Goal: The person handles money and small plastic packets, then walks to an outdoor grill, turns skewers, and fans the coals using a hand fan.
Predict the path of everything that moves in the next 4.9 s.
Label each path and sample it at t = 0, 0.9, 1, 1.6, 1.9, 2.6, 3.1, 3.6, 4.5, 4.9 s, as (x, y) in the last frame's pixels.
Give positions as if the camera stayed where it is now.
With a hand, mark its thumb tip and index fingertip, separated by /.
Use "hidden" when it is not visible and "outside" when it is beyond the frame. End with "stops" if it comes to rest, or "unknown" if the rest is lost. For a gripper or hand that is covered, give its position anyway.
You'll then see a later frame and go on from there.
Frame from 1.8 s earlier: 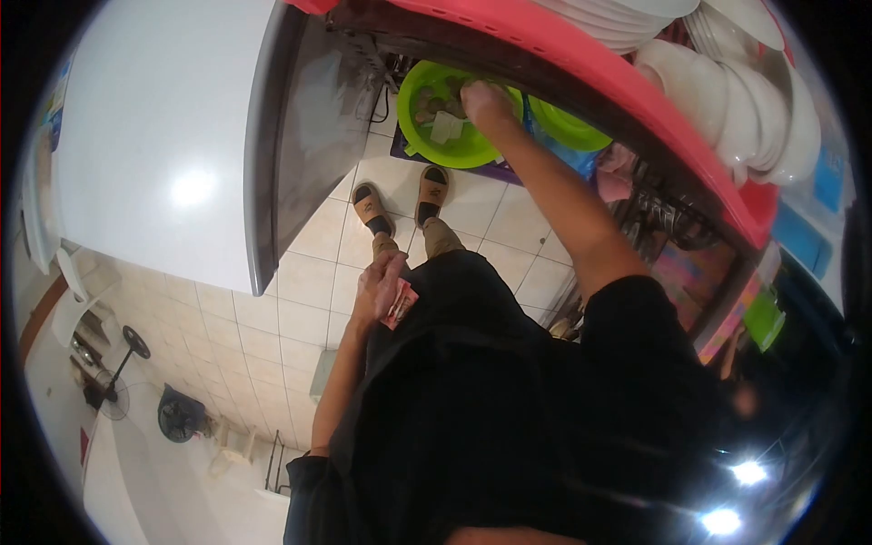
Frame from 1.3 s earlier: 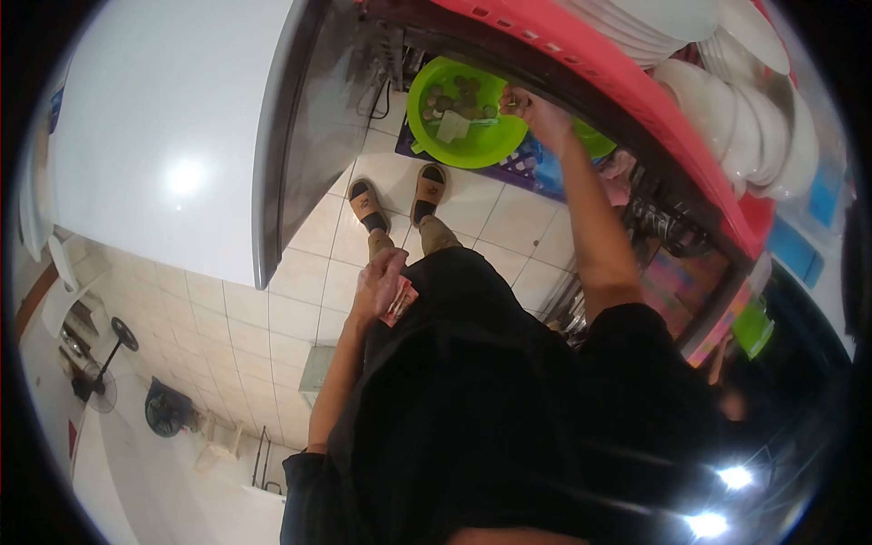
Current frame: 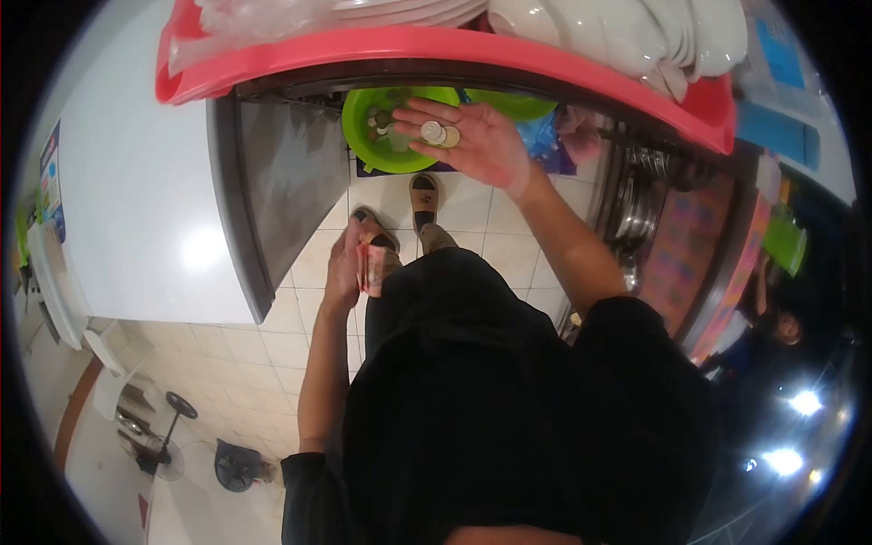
folded red banknotes: (376, 266) (378, 264) (374, 266) (345, 209) (355, 205) (575, 375) (663, 408) (720, 351) (735, 346) (717, 387)
few coins: (439, 134) hidden hidden hidden hidden (654, 368) (690, 394) (699, 367) (708, 332) (708, 332)
green plastic lid: (518, 105) (491, 109) (506, 108) (493, 102) (408, 117) (448, 138) (448, 138) hidden hidden hidden
left hand: (350, 219)/(374, 228) (375, 208)/(391, 227) (369, 213)/(385, 229) (337, 168)/(350, 173) (353, 165)/(368, 173) (605, 372)/(598, 373) (678, 406)/(664, 409) (726, 353)/(718, 353) (735, 350)/(729, 350) (722, 384)/(714, 384)
right hand: (463, 103)/(412, 105) (497, 72)/(496, 59) (464, 92)/(464, 82) (506, 82)/(506, 74) (403, 134)/(402, 108) (661, 410)/(671, 399) (693, 429)/(702, 421) (713, 366)/(715, 363) (720, 348)/(724, 347) (722, 390)/(719, 391)

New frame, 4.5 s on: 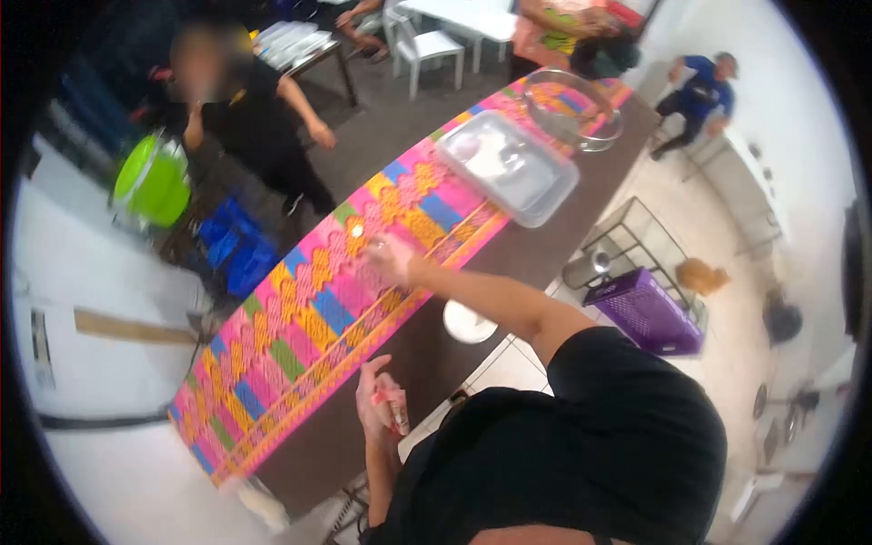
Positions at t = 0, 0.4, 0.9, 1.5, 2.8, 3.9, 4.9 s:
folded red banknotes: (391, 409) (466, 340) (709, 384) (756, 437) (803, 360) (801, 266) (798, 248)
left hand: (379, 371)/(389, 361) (440, 312)/(455, 305) (694, 356)/(692, 367) (705, 463)/(697, 464) (777, 382)/(773, 383) (785, 287)/(782, 289) (785, 274)/(782, 276)
right hand: (371, 267)/(359, 258) (471, 363)/(460, 310) (708, 384)/(708, 371) (757, 439)/(757, 437) (805, 359)/(804, 358) (802, 265)/(800, 263) (799, 245)/(796, 245)

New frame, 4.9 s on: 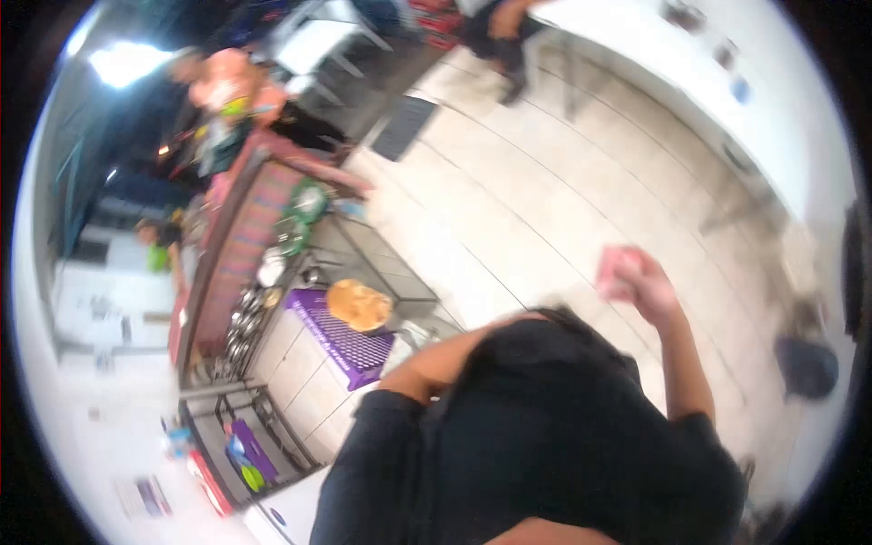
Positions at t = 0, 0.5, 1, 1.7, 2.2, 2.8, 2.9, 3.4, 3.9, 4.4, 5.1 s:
folded red banknotes: (616, 272) (577, 280) (522, 270) (399, 258) (483, 266) (359, 251) (359, 252) hidden hidden hidden hidden
small clear plastic bag: hidden hidden hidden (477, 326) (387, 315) (369, 292) (368, 295) (356, 300) (346, 298) (358, 324) (363, 305)
left hand: (553, 348)/(551, 350) (531, 346)/(532, 347) (501, 342)/(505, 334) (463, 321)/(474, 302) (365, 305)/(361, 279) (352, 283)/(355, 269) (349, 287)/(353, 272) (337, 302)/(343, 287) (318, 300)/(302, 277) (344, 314)/(340, 300) (369, 314)/(335, 277)
right hand: (619, 260)/(612, 260) (580, 274)/(576, 261) (515, 288)/(489, 257) (407, 249)/(390, 242) (482, 262)/(472, 252) (369, 277)/(364, 264) (371, 273)/(363, 261) (347, 283)/(340, 275) (338, 282)/(339, 275) (357, 270)/(350, 263) unknown

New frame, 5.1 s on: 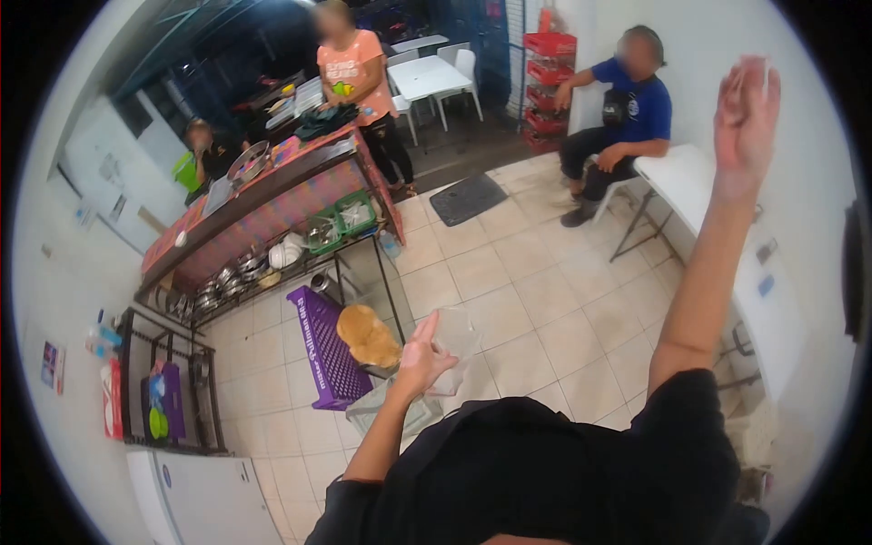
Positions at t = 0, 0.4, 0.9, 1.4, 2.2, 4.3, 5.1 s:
small clear plastic bag: (451, 350) (469, 338) (443, 343) (460, 295) (454, 121) (426, 59) (403, 67)
left hand: (453, 361)/(434, 313) (461, 352)/(447, 300) (458, 364)/(451, 307) (461, 296)/(443, 252) (466, 161)/(445, 147) (420, 55)/(423, 58) (400, 66)/(400, 67)
right hand: (751, 92)/(753, 73) (455, 327)/(444, 321) (428, 361)/(421, 352) (451, 314)/(448, 306) (461, 92)/(447, 68) (422, 63)/(421, 63) (399, 39)/(395, 38)

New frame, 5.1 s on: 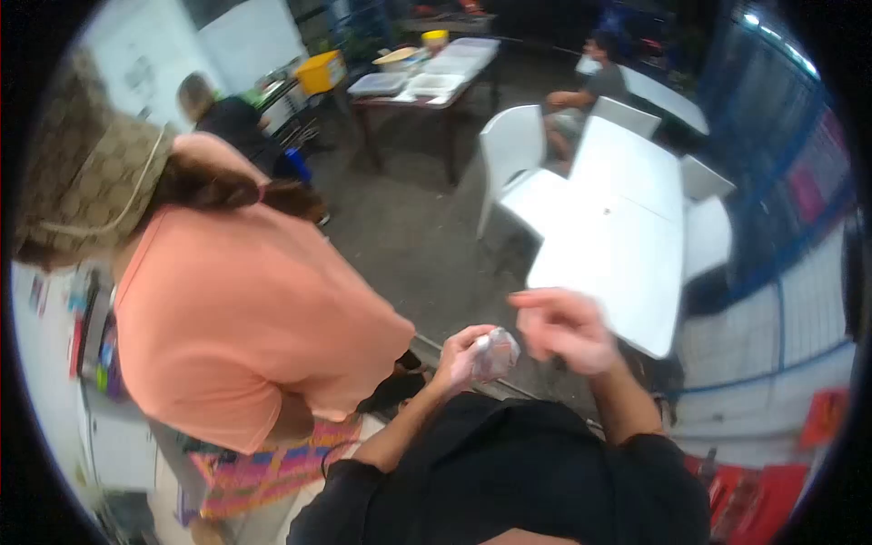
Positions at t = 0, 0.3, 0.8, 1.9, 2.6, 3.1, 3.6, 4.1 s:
small clear plastic bag: (493, 354) (419, 304) (361, 252) (356, 107) hidden hidden hidden hidden
left hand: (487, 341)/(491, 334) (425, 296)/(431, 289) (353, 249)/(353, 246) (352, 131)/(357, 133) (325, 97)/(331, 94) (320, 77)/(326, 77) (356, 66)/(359, 66) (382, 54)/(384, 55)
right hand: (534, 339)/(515, 310) (420, 285)/(392, 256) (357, 239)/(352, 237) (362, 106)/(352, 108) (325, 109)/(325, 113) (323, 92)/(325, 97) (346, 21)/(350, 19) (354, 12)/(366, 7)

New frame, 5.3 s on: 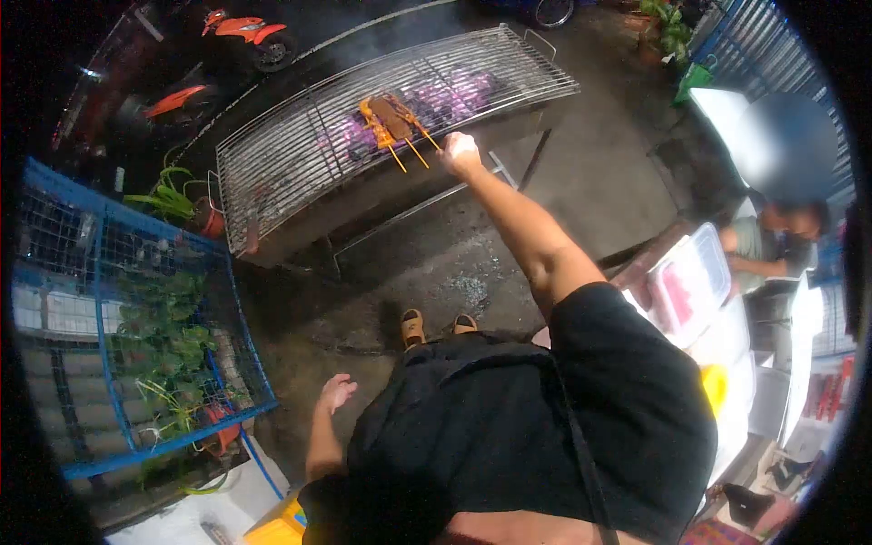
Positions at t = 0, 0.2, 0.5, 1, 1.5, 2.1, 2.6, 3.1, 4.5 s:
woven hand fan: (670, 504) (670, 504) (670, 504) (670, 504) (670, 504) (670, 504) (696, 504) (706, 237) (524, 142)
left hand: (355, 383)/(349, 377) (345, 380)/(339, 372) (325, 345)/(318, 340) (366, 332)/(361, 321) (361, 305)/(361, 296) (446, 317)/(452, 307) (576, 422)/(590, 405) (516, 399)/(518, 370) (509, 409)/(519, 404)
right hand: (434, 151)/(444, 149) (435, 148)/(441, 147) (434, 151)/(442, 147) (426, 152)/(430, 156) (447, 237)/(458, 229) (643, 520)/(618, 523) outside (746, 337)/(754, 312) (532, 156)/(532, 138)

